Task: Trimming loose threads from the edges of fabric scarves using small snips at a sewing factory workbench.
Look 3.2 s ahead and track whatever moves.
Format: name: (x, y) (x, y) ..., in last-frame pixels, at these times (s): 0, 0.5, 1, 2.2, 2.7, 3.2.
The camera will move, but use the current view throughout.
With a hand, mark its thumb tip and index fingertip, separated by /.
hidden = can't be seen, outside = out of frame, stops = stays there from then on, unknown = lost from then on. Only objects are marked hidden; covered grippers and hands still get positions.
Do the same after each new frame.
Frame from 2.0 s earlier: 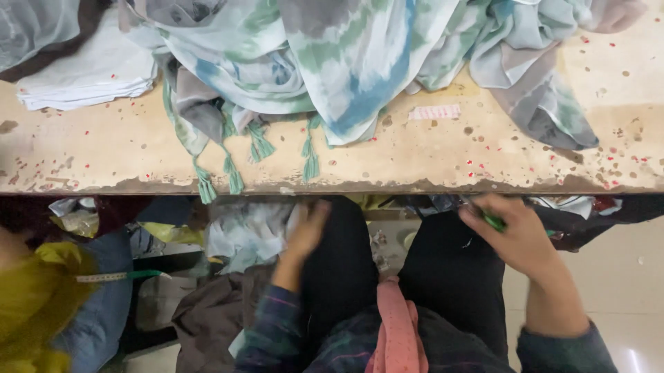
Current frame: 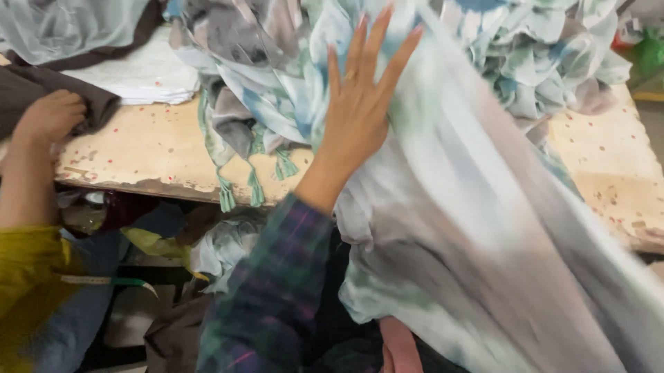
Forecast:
grey, green and blue tie-dye scarf: (477, 207) (436, 294) (370, 286) (375, 270) (400, 272) (412, 272)
left hand: (348, 101)/(419, 35) (325, 332)/(348, 292) (220, 293)/(212, 297) outside/(481, 345) (252, 224)/(272, 225) (339, 220)/(337, 202)

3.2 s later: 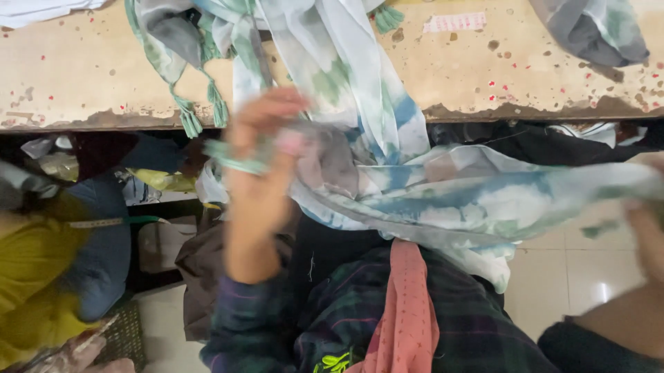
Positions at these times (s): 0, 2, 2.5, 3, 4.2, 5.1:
grey, green and blue tie-dye scarf: (399, 192) (406, 177) (395, 216) (410, 208) (412, 198) (401, 199)
small green thread snips: hidden hidden (497, 255) (431, 204) (435, 198) (431, 215)
left hand: (302, 135)/(293, 111) (246, 114)/(240, 94) (313, 288)/(304, 263) (380, 165)/(374, 165) (405, 197)/(421, 197) (392, 217)/(391, 241)
right hand: (629, 195)/(637, 166) (638, 215)/(638, 193) (475, 258)/(486, 271) (414, 203)/(410, 198) (429, 207)/(425, 193) (431, 220)/(441, 205)

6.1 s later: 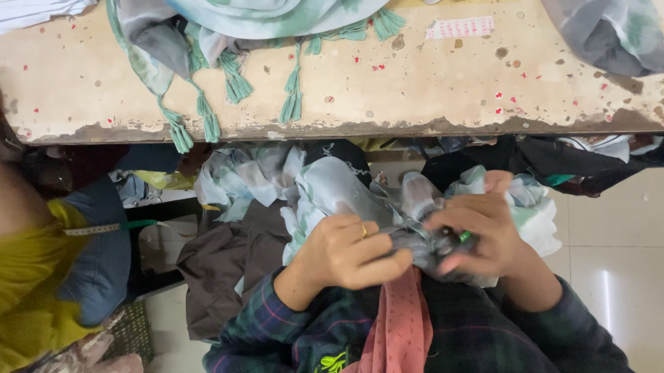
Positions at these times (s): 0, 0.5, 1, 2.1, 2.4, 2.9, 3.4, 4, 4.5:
small green thread snips: (456, 238) (495, 173) (445, 210) (421, 219) (424, 219) (453, 226) (440, 243) (434, 216) (437, 236)
left hand: (406, 243)/(396, 256) (373, 219)/(371, 222) (387, 226)/(379, 198) (386, 223)/(386, 200) (387, 224)/(386, 200) (396, 238)/(391, 209) (390, 243)/(385, 252) (387, 247)/(381, 260) (389, 251)/(379, 264)
right hand: (445, 253)/(424, 228) (467, 161)/(465, 165) (406, 211)/(404, 203) (415, 222)/(432, 206) (419, 221)/(433, 208) (415, 225)/(407, 220) (396, 235)/(391, 231) (426, 217)/(412, 226) (427, 235)/(431, 244)

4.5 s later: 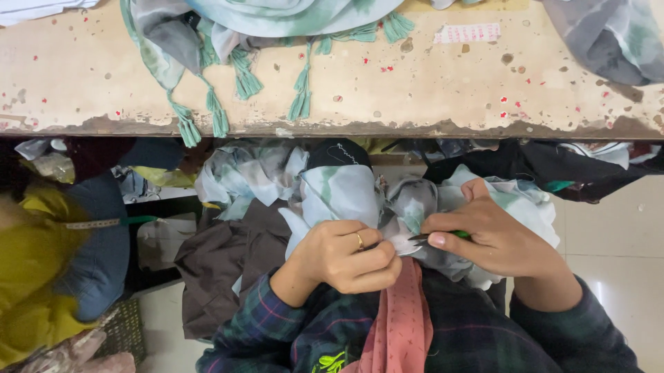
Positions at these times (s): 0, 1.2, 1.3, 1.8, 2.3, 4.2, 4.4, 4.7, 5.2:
grey, green and blue tie-dye scarf: (399, 213) (410, 213) (416, 215) (436, 214) (433, 210) (417, 214) (389, 293) (404, 215) (416, 213)
small green thread snips: (442, 237) (496, 202) (504, 204) (583, 220) outside (663, 192) (639, 201) (597, 217) (566, 206)
left hand: (396, 249)/(386, 262) (369, 181)/(363, 167) (418, 221)/(411, 186) (342, 154)/(343, 152) (569, 283)/(562, 225) (250, 205)/(254, 190) (160, 195)/(185, 203) (258, 159)/(264, 145) (441, 222)/(452, 211)
right hand: (433, 236)/(435, 245) (476, 211)/(483, 189) (485, 206)/(492, 195) (610, 190)/(629, 184) (503, 206)/(516, 184) (629, 195)/(626, 185) outside/(641, 229) (565, 203)/(557, 203) (535, 196)/(528, 194)

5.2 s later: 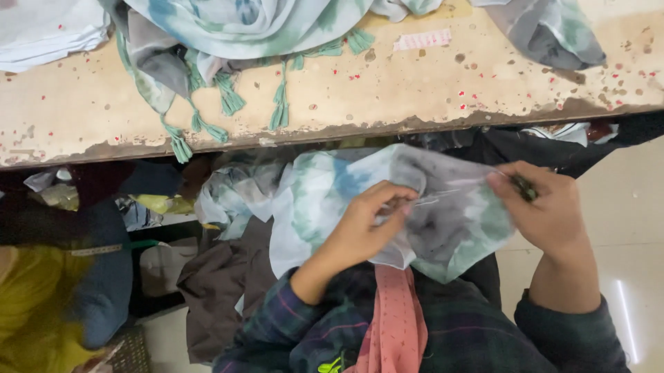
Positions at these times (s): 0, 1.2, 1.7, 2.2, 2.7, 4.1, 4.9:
grey, green and blue tie-dye scarf: (389, 207) (359, 192) stops
small green thread snips: (522, 186) (413, 213) (444, 210) (429, 226) (412, 237) (459, 235) (446, 226)
left hand: (409, 211)/(418, 200) (376, 207)/(384, 208) (371, 221)/(379, 219) (377, 246)/(378, 250) (381, 243)/(373, 255) (386, 234)/(380, 242) (386, 236)/(383, 244)
right hand: (494, 180)/(488, 180) (403, 221)/(407, 212) (405, 221)/(405, 218) (424, 233)/(426, 210) (414, 238)/(425, 220) (452, 271)/(431, 232) (421, 225)/(408, 227)

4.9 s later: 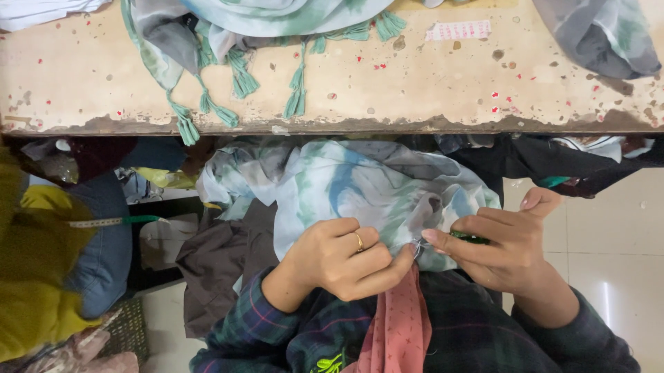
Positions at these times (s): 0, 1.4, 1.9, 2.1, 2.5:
small green thread snips: (469, 237) (466, 215) (428, 228) (438, 220) (463, 245)
left hand: (408, 247)/(403, 253) (395, 233)/(386, 199) (397, 238)/(388, 202) (395, 239)/(386, 201) (393, 231)/(393, 216)
right hand: (441, 232)/(427, 234) (428, 217)/(425, 203) (440, 225)/(432, 212) (441, 224)/(429, 211) (436, 228)/(433, 223)

